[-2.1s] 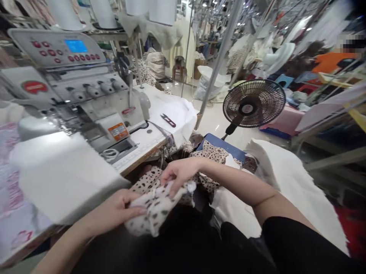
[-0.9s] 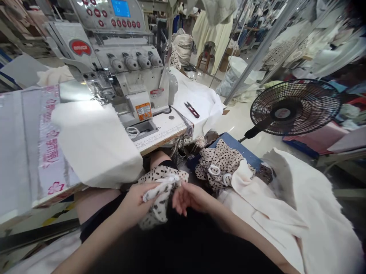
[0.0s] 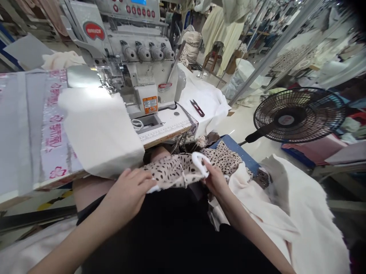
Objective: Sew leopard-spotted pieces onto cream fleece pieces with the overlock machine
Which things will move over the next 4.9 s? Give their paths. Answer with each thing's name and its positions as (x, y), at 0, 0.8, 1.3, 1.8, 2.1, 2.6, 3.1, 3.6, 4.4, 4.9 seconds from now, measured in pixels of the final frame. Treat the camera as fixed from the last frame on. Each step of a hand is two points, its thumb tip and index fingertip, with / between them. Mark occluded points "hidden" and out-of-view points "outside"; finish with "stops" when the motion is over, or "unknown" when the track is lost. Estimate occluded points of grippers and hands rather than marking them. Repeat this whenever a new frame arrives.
leopard-spotted fabric piece with white ears: (173, 171) (175, 175) (176, 175) (174, 174) (175, 175) (169, 174) (176, 190) (190, 181) (190, 180) (65, 186)
left hand: (145, 191)/(157, 186) (163, 185)/(162, 186) (162, 181)/(161, 181) (158, 184)/(155, 178) (159, 187)/(155, 182) (165, 190)/(162, 178) (148, 186)/(154, 183) (141, 189)/(144, 179) (145, 192)/(146, 179) (61, 93)/(60, 117)
right hand: (202, 163)/(199, 168) (200, 189)/(199, 187) (201, 189)/(199, 185) (201, 189)/(199, 181) (202, 189)/(204, 179) (171, 189)/(172, 186) (187, 198)/(191, 197) (194, 171)/(188, 165) (202, 164)/(196, 157) (141, 214)/(139, 207)

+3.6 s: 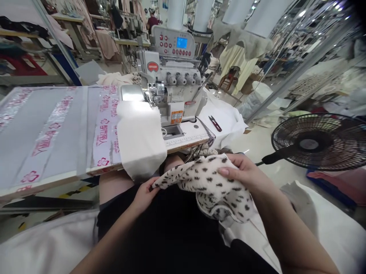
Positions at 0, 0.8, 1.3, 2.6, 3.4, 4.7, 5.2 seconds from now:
leopard-spotted fabric piece with white ears: (210, 184) (214, 182) (122, 169) (144, 140) (147, 137) (146, 135) (143, 135)
left hand: (162, 188)/(165, 180) (168, 189)/(169, 179) (129, 105)/(123, 120) (148, 107)/(141, 113) (146, 110)/(152, 109) (145, 101)/(144, 105) (136, 92)/(141, 90)
right hand: (220, 171)/(214, 167) (229, 164)/(223, 160) (168, 204)/(166, 199) (155, 155)/(165, 158) (153, 153)/(162, 155) (161, 146)/(172, 148) (161, 134)/(169, 143)

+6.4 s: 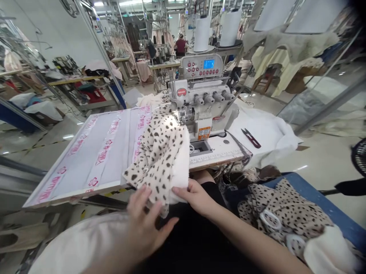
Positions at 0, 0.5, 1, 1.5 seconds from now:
leopard-spotted fabric piece with white ears: (159, 156) (147, 150) (154, 167) (169, 168)
cream fleece piece: (182, 167) (171, 176) (173, 207) (196, 186)
left hand: (164, 203)/(155, 188) (114, 165)/(114, 164) (150, 222)/(144, 228) (177, 225)/(184, 220)
right hand: (174, 189)/(167, 185) (167, 202)/(163, 193) (166, 247)/(162, 234) (187, 230)/(185, 233)

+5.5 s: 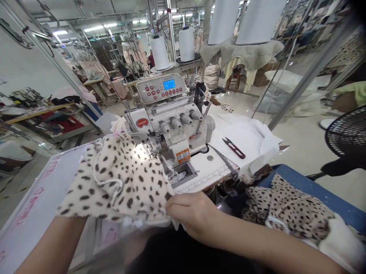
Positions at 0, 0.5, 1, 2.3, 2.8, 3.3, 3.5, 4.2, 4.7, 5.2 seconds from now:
leopard-spotted fabric piece with white ears: (120, 181) (132, 185) (147, 172) (145, 179) (148, 176) (140, 170) (135, 165) (140, 166) (136, 160) (128, 167)
cream fleece piece: (134, 227) (140, 230) hidden (165, 175) (161, 208) (167, 206) (164, 209) (166, 190) (161, 192) (169, 197)
right hand: (184, 212)/(174, 221) (168, 218)/(166, 221) (160, 215)/(159, 218) (172, 206)/(165, 211) (171, 190)/(165, 198) (168, 194)/(162, 199) (167, 195)/(161, 199) (175, 192)/(168, 178) (162, 190)/(169, 193) (168, 192)/(172, 194)

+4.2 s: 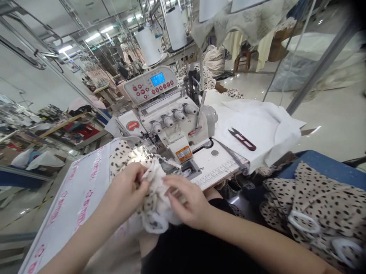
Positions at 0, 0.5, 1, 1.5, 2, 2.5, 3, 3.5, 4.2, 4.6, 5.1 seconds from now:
leopard-spotted fabric piece with white ears: (133, 171) (131, 165) (123, 173) (115, 174) (127, 176) (130, 174) (129, 175) (134, 185) (140, 181) (133, 171) (126, 173)
cream fleece piece: (162, 194) (160, 195) (167, 200) (160, 197) (167, 206) (168, 206) (162, 203) (174, 218) (174, 210) (170, 212) (170, 208)
left hand: (146, 179)/(142, 182) (149, 176)/(149, 172) (151, 181)/(156, 170) (145, 170)/(154, 165) (151, 202)/(142, 192) (151, 201)/(146, 195) (149, 201)/(149, 200) (169, 218)/(176, 214) (143, 165)/(145, 165) (146, 181)/(144, 175) (149, 179)/(151, 169)
right hand: (171, 196)/(162, 182) (162, 192)/(169, 195) (166, 195)/(171, 197) (162, 188)/(167, 190) (168, 192)/(166, 185) (171, 200)/(166, 196) (168, 203)/(169, 197) (160, 194)/(175, 202) (158, 186)/(165, 193) (155, 187)/(161, 191) (161, 183)/(159, 178)

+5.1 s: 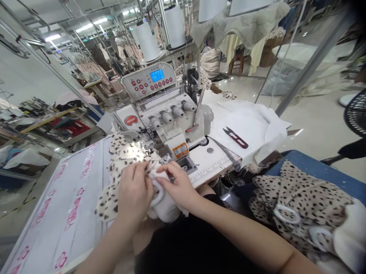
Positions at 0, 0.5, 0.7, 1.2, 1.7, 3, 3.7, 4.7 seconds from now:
leopard-spotted fabric piece with white ears: (123, 167) (126, 158) (125, 160) (121, 162) (125, 170) (129, 164) (119, 160) (125, 161)
cream fleece piece: (167, 202) (163, 196) (162, 198) (163, 197) (160, 196) (156, 206) (156, 204) (160, 205)
left hand: (147, 174)/(149, 164) (148, 167)/(150, 162) (152, 170)/(154, 165) (155, 167)/(156, 163) (139, 193)/(132, 196) (146, 190)/(153, 178) (142, 174)/(152, 167) (149, 179)/(153, 169)
right hand: (158, 178)/(157, 173) (159, 180)/(169, 185) (159, 181)/(171, 185) (158, 176)/(167, 180) (164, 186)/(163, 168) (160, 200)/(147, 197) (160, 185)/(149, 182) (157, 197)/(158, 203)

